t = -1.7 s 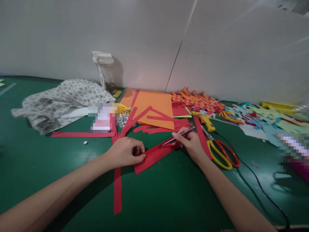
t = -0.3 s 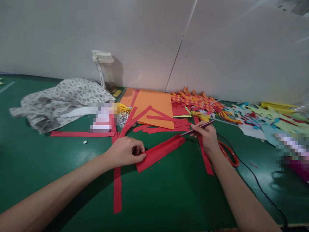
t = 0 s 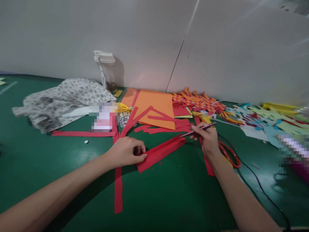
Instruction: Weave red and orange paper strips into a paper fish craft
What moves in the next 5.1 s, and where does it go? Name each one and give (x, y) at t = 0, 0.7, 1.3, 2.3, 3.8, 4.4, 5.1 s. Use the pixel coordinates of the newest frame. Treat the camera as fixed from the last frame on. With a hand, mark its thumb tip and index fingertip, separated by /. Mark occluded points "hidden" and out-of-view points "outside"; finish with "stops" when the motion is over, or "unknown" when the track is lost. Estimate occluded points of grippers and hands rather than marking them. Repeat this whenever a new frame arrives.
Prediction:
pink craft knife: (199, 130) (179, 138) (191, 132) (180, 138) (175, 141) (171, 144) (171, 144)
right hand: (191, 126)/(196, 130) (173, 135)/(178, 140) (183, 129)/(188, 135) (172, 137)/(177, 141) (167, 139)/(173, 144) (163, 142)/(168, 147) (162, 142)/(168, 148)

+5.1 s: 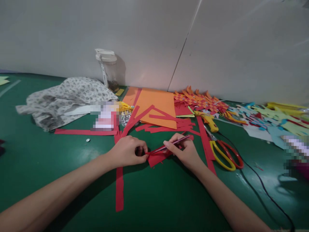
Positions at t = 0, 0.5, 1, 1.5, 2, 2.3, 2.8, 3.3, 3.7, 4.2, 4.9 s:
pink craft knife: (173, 144) (177, 142) (180, 141) (181, 140) (179, 141) (180, 141) (172, 144) (172, 144) (176, 140) (173, 143) (176, 141)
right hand: (164, 142)/(170, 147) (168, 141)/(173, 146) (171, 139)/(176, 144) (173, 138)/(178, 143) (171, 140)/(176, 145) (171, 140)/(176, 145) (163, 144)/(168, 148) (164, 144)/(169, 148) (169, 140)/(174, 144) (164, 143)/(169, 147) (168, 140)/(174, 145)

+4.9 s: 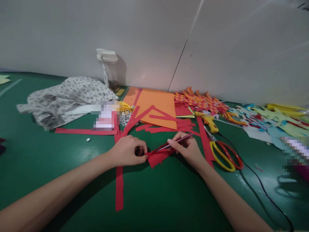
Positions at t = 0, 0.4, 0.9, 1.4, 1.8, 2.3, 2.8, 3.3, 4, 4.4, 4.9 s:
pink craft knife: (176, 142) (176, 142) (172, 144) (175, 143) (175, 144) (171, 145) (172, 146) (171, 145) (175, 143) (174, 143) (196, 131)
wide folded red paper: (163, 155) (163, 155) (161, 157) (163, 156) (163, 156) (161, 157) (161, 158) (161, 157) (163, 156) (163, 156) (169, 146)
narrow red paper strip: hidden hidden hidden hidden hidden hidden hidden hidden (161, 143) (162, 144) (155, 134)
left hand: (145, 156)/(145, 155) (145, 157)/(145, 156) (145, 157)/(145, 156) (145, 157)/(145, 157) (145, 157)/(145, 156) (144, 157)/(145, 157) (143, 157)/(144, 157) (144, 158)/(145, 157) (144, 158)/(145, 157) (144, 158)/(145, 157) (147, 149)/(145, 149)
right hand: (168, 140)/(174, 146) (168, 141)/(175, 146) (163, 144)/(168, 149) (166, 142)/(172, 146) (165, 142)/(171, 148) (162, 145)/(167, 150) (163, 145)/(168, 150) (162, 145)/(168, 150) (166, 141)/(171, 146) (164, 143)/(170, 147) (192, 127)/(190, 128)

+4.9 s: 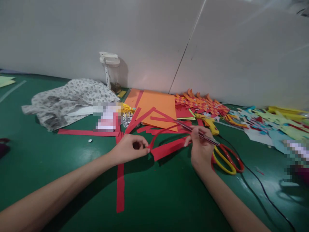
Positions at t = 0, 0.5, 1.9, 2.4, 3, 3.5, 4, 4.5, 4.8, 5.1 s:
pink craft knife: (196, 133) (173, 144) (169, 152) (182, 156) (188, 141) (204, 136) (193, 136) (182, 143) (177, 143) (177, 143)
wide folded red paper: (170, 148) (168, 147) (176, 138) (167, 159) (173, 167) (166, 149) (165, 149) (162, 148) (160, 148) (159, 149)
narrow red paper strip: (156, 136) (154, 130) (162, 131) stops
left hand: (148, 151)/(146, 151) (152, 151)/(151, 153) (151, 161)/(153, 154) (151, 154)/(160, 147) (155, 163)/(155, 159) (147, 149)/(146, 150) (146, 149)/(148, 150) (143, 151)/(150, 150) stops
right hand: (193, 129)/(191, 131) (159, 156)/(162, 161) (158, 161)/(155, 167) (161, 162)/(158, 169) (171, 150)/(176, 152) (209, 135)/(193, 128) (187, 131)/(183, 132) (174, 138)/(177, 144) (169, 138)/(173, 144) (166, 141)/(171, 144)

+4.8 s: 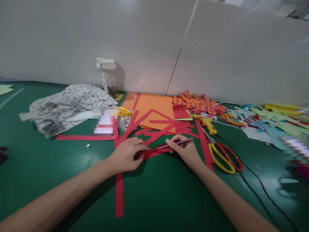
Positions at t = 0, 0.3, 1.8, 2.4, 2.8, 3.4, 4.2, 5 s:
pink craft knife: (175, 144) (175, 145) (183, 138) (195, 133) (203, 131) (206, 132) (195, 134) (179, 141)
left hand: (142, 154)/(150, 152) (142, 153)/(150, 152) (148, 152)/(152, 151) stops
right hand: (166, 140)/(171, 146) (163, 144)/(169, 145) (173, 138)/(181, 140) (185, 133)/(192, 135) (192, 130)/(201, 133) (195, 128)/(203, 133) (185, 132)/(193, 136) (170, 139)/(177, 142)

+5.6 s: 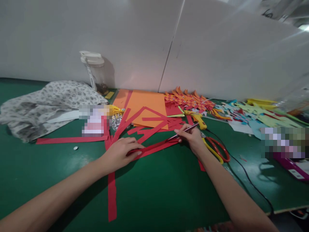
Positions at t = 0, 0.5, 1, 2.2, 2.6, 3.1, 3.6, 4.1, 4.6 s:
pink craft knife: (183, 132) (199, 127) (169, 139) (178, 136) (178, 134) (202, 125) (182, 133) (161, 156) (177, 138)
wide folded red paper: (155, 148) (156, 148) (152, 150) (155, 149) (155, 148) (155, 147) (155, 151) (146, 163) (145, 164)
left hand: (141, 151)/(145, 150) (141, 152)/(145, 150) (140, 152)/(145, 150) (140, 152)/(145, 150) (141, 151)/(145, 150) (140, 151)/(143, 150) (145, 157)/(144, 154) (148, 160)/(142, 163) (146, 157)/(146, 144)
right hand: (174, 130)/(181, 134) (189, 126)/(197, 128) (159, 140)/(165, 142) (167, 136)/(174, 138) (167, 135)/(175, 137) (192, 119)/(191, 121) (165, 138)/(176, 134) (145, 172)/(155, 157) (159, 145)/(170, 138)

